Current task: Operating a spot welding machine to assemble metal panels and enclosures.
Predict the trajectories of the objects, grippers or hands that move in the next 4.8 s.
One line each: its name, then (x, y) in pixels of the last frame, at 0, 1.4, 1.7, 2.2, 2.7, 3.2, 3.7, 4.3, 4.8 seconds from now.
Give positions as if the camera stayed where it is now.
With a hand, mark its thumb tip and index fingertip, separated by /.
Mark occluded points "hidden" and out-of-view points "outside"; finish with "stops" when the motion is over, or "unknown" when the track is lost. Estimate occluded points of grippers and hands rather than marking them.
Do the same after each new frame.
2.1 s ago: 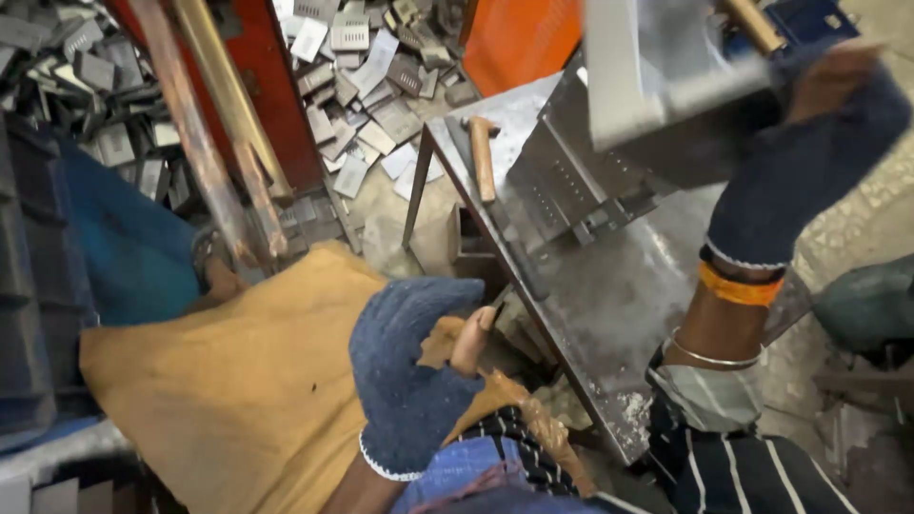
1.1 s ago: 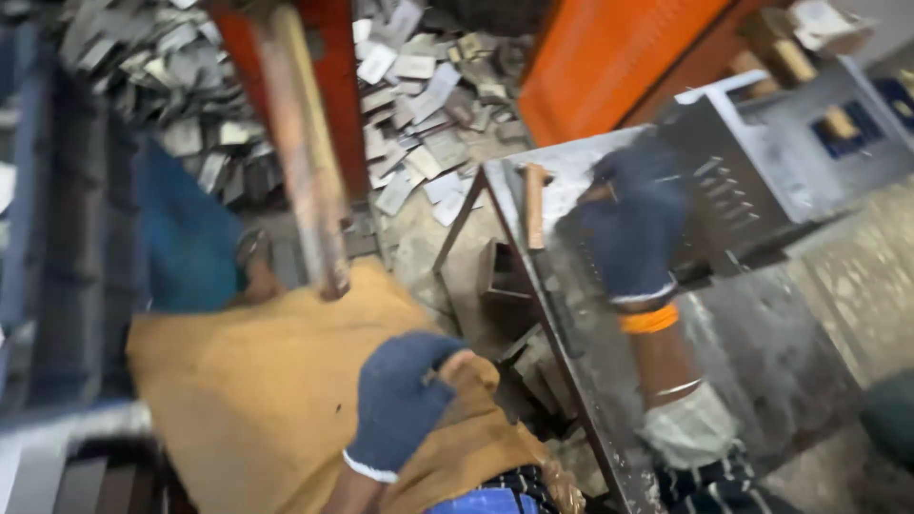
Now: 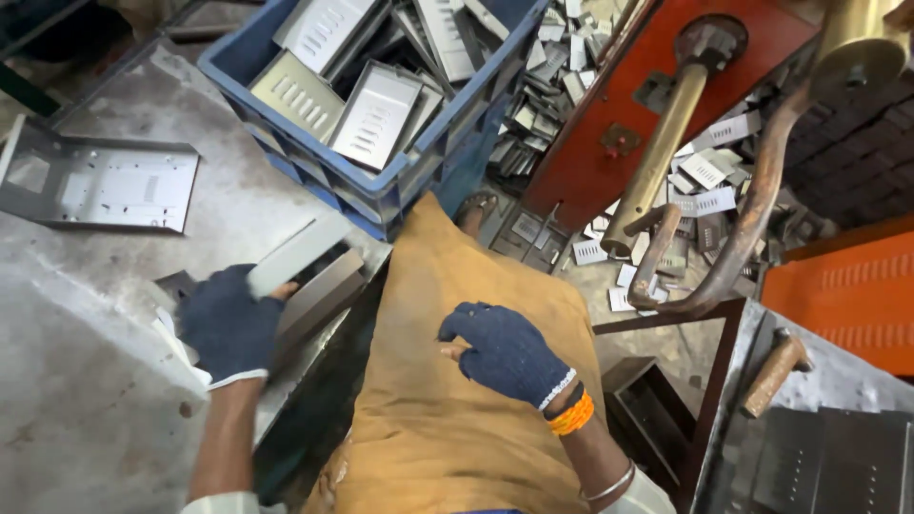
grey sheet-metal chassis with holes: (264, 283) (584, 239) (905, 327) (821, 307) (757, 297) (768, 312) (770, 325) (811, 284) (813, 239)
small louvered metal panel: (376, 114) (380, 92) (373, 99) (526, 300) (510, 269) (580, 304) (589, 299) (605, 261) (625, 223)
left hand: (288, 289)/(250, 273) (372, 78)/(353, 80) (345, 102)/(359, 80) (518, 295)/(556, 318) (524, 262)/(570, 269) (569, 276)/(584, 299) (588, 267)/(604, 284) (649, 317)/(602, 229) (658, 273)/(613, 191)
right hand: (448, 351)/(450, 339) (561, 339)/(582, 324) (714, 437)/(722, 406) (791, 369)/(779, 349) (689, 369)/(667, 350) (670, 365)/(703, 341) (673, 370)/(702, 338) (709, 334)/(712, 302) (719, 293)/(731, 262)

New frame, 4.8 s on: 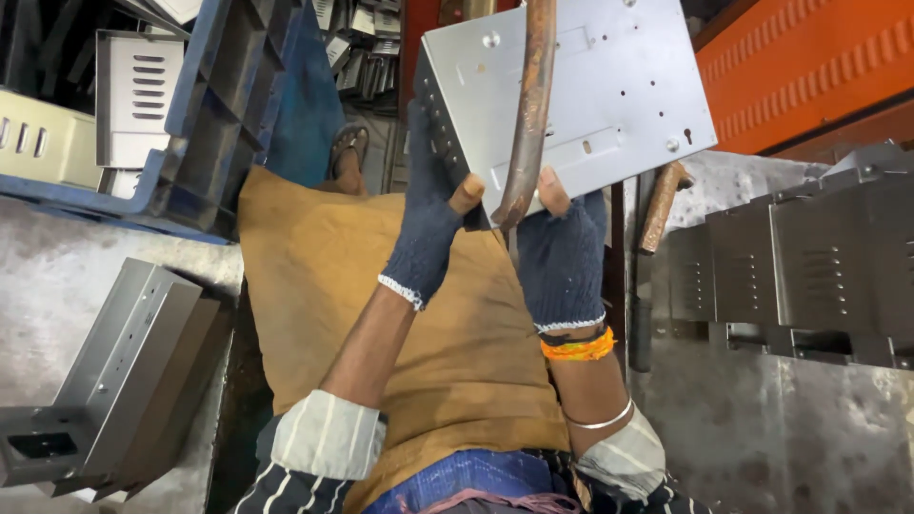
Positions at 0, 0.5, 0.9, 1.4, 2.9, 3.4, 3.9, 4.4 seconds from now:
grey sheet-metal chassis with holes: (568, 100) (570, 96) (584, 108) (572, 171) (593, 140) (590, 116) (570, 106) (526, 121)
small louvered metal panel: (446, 136) (444, 131) (450, 152) (513, 283) (542, 270) (565, 252) (543, 247) (507, 259)
left hand: (483, 184)/(418, 104) (478, 181)/(421, 104) (439, 188)/(437, 137) (437, 235)/(458, 175) (473, 228)/(490, 200) (530, 247)/(501, 175) (493, 233)/(455, 168) (429, 244)/(413, 184)
right hand: (548, 178)/(555, 135) (544, 180)/(559, 138) (557, 201)/(571, 157) (634, 227)/(616, 208) (628, 197)/(648, 162) (645, 158)/(634, 116) (627, 158)/(612, 114) (581, 155)/(569, 111)

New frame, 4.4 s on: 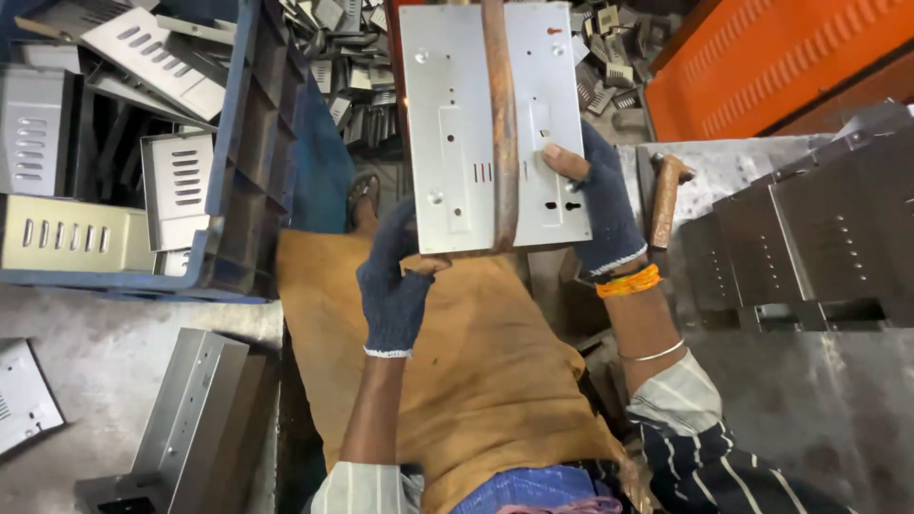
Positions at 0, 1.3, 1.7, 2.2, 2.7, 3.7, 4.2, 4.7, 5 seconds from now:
grey sheet-metal chassis with holes: (494, 128) (542, 116) (513, 176) (575, 196) (585, 183) (541, 267) (388, 242) (374, 198) (379, 195)
small louvered metal panel: (500, 254) hidden (476, 255) (465, 209) (466, 213) (450, 306) (518, 250) (517, 204) (519, 200)
left hand: (429, 253)/(407, 203) (534, 281)/(458, 209) (453, 244)/(413, 220) (483, 225)/(447, 155) (481, 241)/(445, 154) (356, 299)/(382, 249) (469, 226)/(429, 258) (471, 191)/(425, 205) (475, 189)/(424, 205)
right hand: (545, 149)/(531, 113) (605, 138)/(587, 109) (562, 205)/(573, 177) (526, 170)/(548, 196) (520, 177)/(553, 204) (530, 250)/(556, 282) (549, 255)/(552, 214) (491, 246)/(512, 164) (498, 236)/(516, 164)

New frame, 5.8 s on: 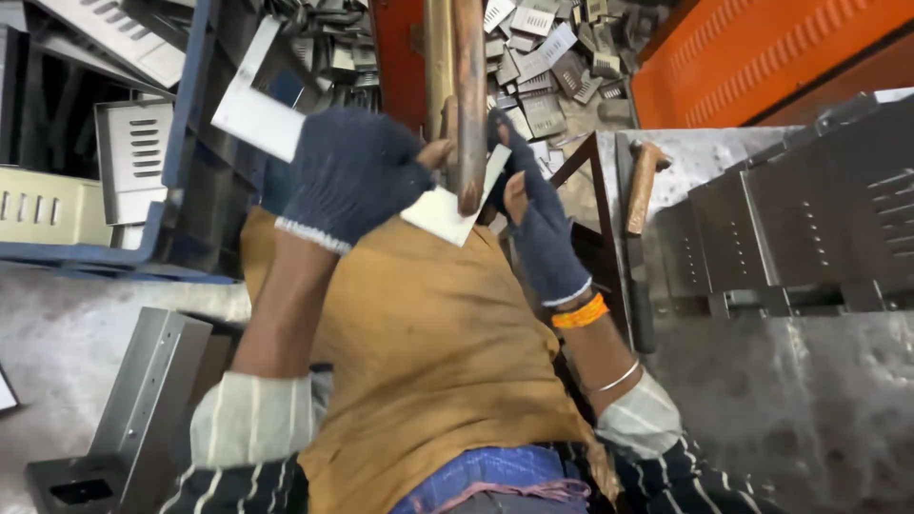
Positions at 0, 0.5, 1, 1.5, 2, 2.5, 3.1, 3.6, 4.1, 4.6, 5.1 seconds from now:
grey sheet-metal chassis with holes: (350, 160) (513, 330) outside outside outside hidden hidden hidden hidden hidden hidden
small louvered metal panel: (493, 178) (655, 301) (779, 260) (913, 214) (913, 214) hidden hidden hidden hidden hidden hidden
grey sheet-metal chassis with holes: (136, 414) (136, 414) (136, 414) (136, 414) (136, 414) (108, 409) outside (288, 206) (264, 125) (629, 129) (476, 172)
small louvered metal panel: (137, 158) (137, 158) (137, 158) (137, 158) (137, 158) (137, 158) (137, 158) (159, 140) (50, 108) (244, 232) (373, 246)
left hand: (451, 159)/(414, 173) (637, 322)/(601, 346) (877, 324)/(903, 309) (656, 257)/(655, 254) (314, 243)/(316, 236) (186, 396)/(149, 385) (159, 417)/(123, 342) (149, 172)/(121, 175) (27, 125)/(23, 134) (181, 245)/(244, 204) (351, 245)/(390, 225)
right hand: (519, 176)/(504, 132) (646, 207)/(628, 250) outside outside (332, 333)/(329, 324) (250, 324)/(260, 318) (207, 377)/(149, 344) (358, 240)/(381, 228) (404, 218)/(426, 175) (647, 166)/(650, 124) (494, 241)/(512, 198)

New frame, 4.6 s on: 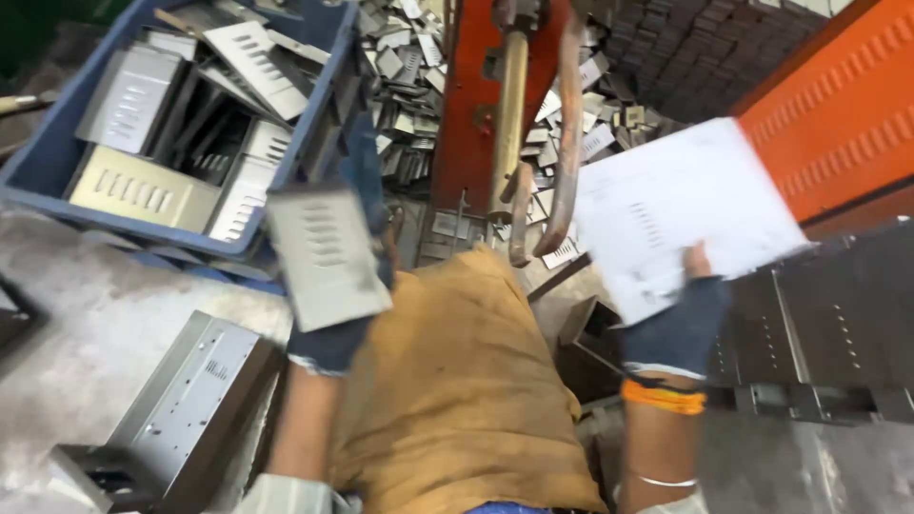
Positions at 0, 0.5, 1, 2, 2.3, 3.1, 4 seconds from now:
grey sheet-metal chassis with holes: (685, 214) (560, 233) (549, 236) (562, 192) (562, 169) (558, 167) (580, 174)
small louvered metal panel: (328, 257) (427, 288) (459, 285) (461, 225) (462, 205) (463, 196) (472, 231)
left hand: (277, 260)/(334, 233) (410, 284)/(446, 271) (433, 260)/(465, 265) (489, 267)/(458, 206) (495, 239)/(457, 184) (496, 230)/(452, 179) (439, 223)/(459, 199)
right hand: (694, 247)/(696, 214) (553, 293)/(569, 260) (543, 294)/(555, 266) (549, 250)/(566, 218) (551, 228)/(563, 200) (555, 222)/(564, 196) (568, 234)/(590, 197)

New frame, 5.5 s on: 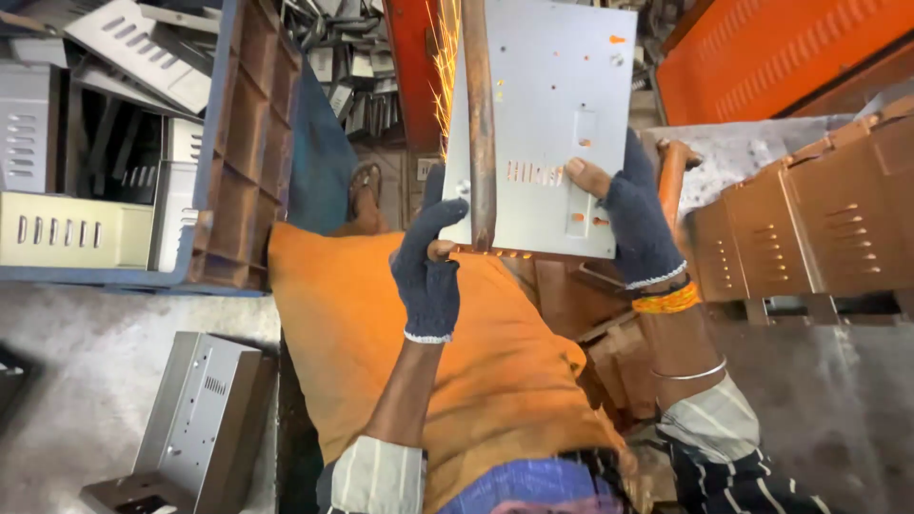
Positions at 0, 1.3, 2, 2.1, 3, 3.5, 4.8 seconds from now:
grey sheet-metal chassis with holes: (540, 128) (473, 123) (435, 116) (479, 113) (570, 184) (556, 159) (374, 203)
small louvered metal panel: (521, 256) hidden (432, 246) (480, 243) (451, 209) (444, 189) (513, 216)
left hand: (443, 239)/(452, 217) (418, 259)/(392, 205) (371, 239)/(359, 214) (418, 236)/(388, 206) (469, 244)/(438, 151) (465, 209)/(439, 144) (461, 192)/(421, 209)
right hand: (574, 164)/(584, 126) (533, 150)/(529, 102) (511, 143)/(495, 105) (539, 145)/(525, 118) (511, 183)/(542, 205) (517, 163)/(536, 165) (489, 257)/(514, 176)

